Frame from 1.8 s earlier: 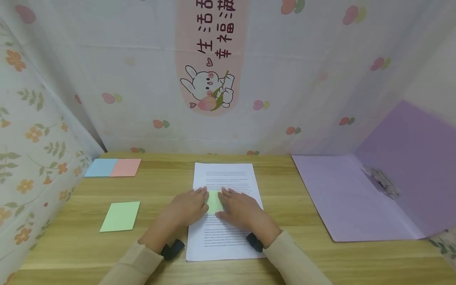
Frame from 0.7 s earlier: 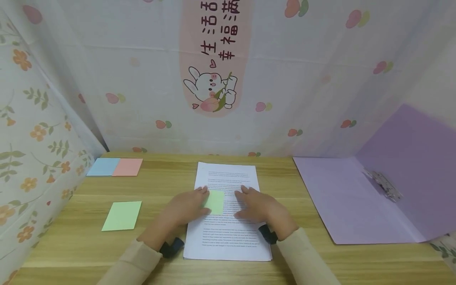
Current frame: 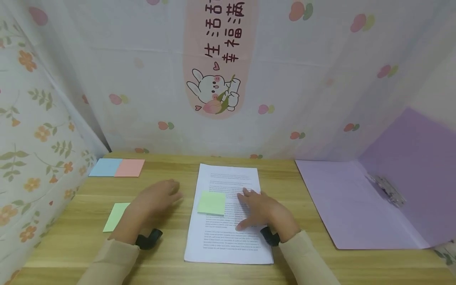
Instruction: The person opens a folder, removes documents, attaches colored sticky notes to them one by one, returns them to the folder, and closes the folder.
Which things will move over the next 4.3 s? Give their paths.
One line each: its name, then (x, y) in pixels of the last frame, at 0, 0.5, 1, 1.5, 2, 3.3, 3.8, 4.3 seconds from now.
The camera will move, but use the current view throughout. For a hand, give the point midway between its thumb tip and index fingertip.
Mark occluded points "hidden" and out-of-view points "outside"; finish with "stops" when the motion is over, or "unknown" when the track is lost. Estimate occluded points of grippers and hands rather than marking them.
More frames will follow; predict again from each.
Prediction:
pink sticky note pad: (130, 168) (130, 168) (136, 163) (135, 166) (139, 166) hidden (147, 168) (152, 174)
left hand: (182, 194) (160, 179) (143, 167) (148, 170) (140, 171) unknown

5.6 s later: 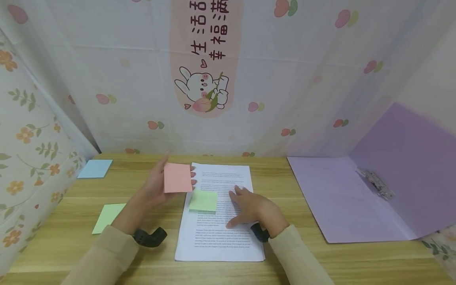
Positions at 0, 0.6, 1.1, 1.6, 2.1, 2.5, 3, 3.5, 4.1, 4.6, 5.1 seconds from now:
pink sticky note pad: (178, 178) (192, 177) (203, 183) (205, 188) (206, 188) (206, 191) (207, 194) (207, 196) (209, 198) stops
single pink sticky note: hidden hidden hidden hidden hidden (207, 181) (210, 181) (214, 181) (222, 181) (227, 180) (229, 179)
left hand: (184, 160) (200, 159) (211, 166) (214, 168) (215, 169) (214, 171) (217, 172) (218, 174) (222, 177) stops

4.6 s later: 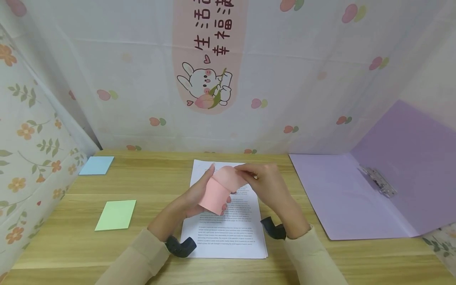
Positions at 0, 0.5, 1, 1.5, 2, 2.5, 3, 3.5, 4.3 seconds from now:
pink sticky note pad: (214, 197) (216, 198) (214, 199) (202, 189) (165, 201) (113, 202) (88, 212) (87, 217) (87, 218)
single pink sticky note: (230, 178) (233, 177) (249, 164) (250, 164) (249, 165) (248, 167) (247, 168) stops
left hand: (226, 176) (228, 177) (226, 183) (214, 173) (171, 188) (113, 190) (82, 197) (88, 203) (110, 188)
right hand: (239, 173) (243, 172) (258, 162) (260, 161) (259, 162) (258, 165) stops

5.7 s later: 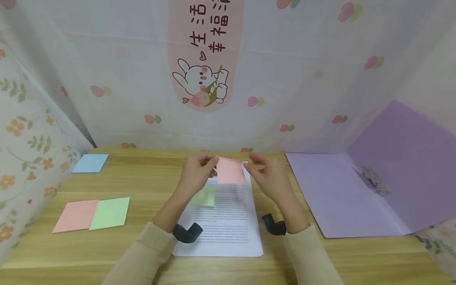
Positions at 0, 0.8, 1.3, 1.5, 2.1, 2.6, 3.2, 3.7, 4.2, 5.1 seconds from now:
single pink sticky note: (230, 171) (234, 181) (235, 186) (233, 188) (233, 188) (233, 188) (228, 190) (227, 187) (227, 186) (232, 187)
left hand: (221, 160) (226, 172) (225, 180) (224, 182) (225, 186) (227, 188) (228, 187) (227, 188) (228, 188) (215, 172)
right hand: (247, 162) (246, 168) (246, 175) (244, 176) (243, 178) (242, 178) (231, 184) (228, 187) (231, 188) (239, 190)

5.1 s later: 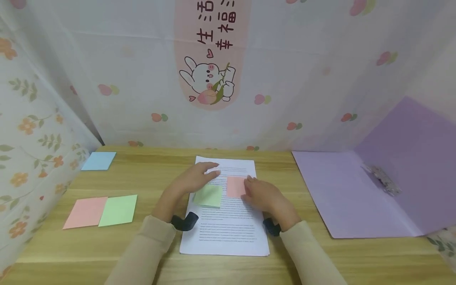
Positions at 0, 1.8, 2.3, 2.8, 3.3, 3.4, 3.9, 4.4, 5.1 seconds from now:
left hand: (221, 170) (106, 163) unknown

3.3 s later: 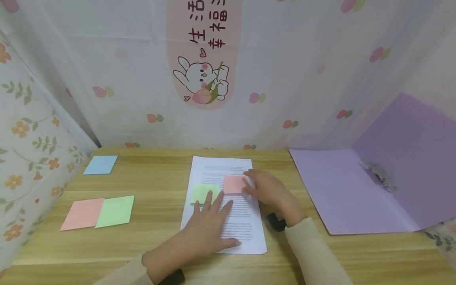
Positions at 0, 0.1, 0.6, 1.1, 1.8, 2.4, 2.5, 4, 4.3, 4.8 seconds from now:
left hand: (237, 221) (240, 221) (241, 223) (238, 218) (225, 198) (210, 188) (206, 186) (243, 192) (234, 178) (211, 174)
right hand: (245, 182) (248, 183) (259, 194) (265, 189) (254, 206) stops

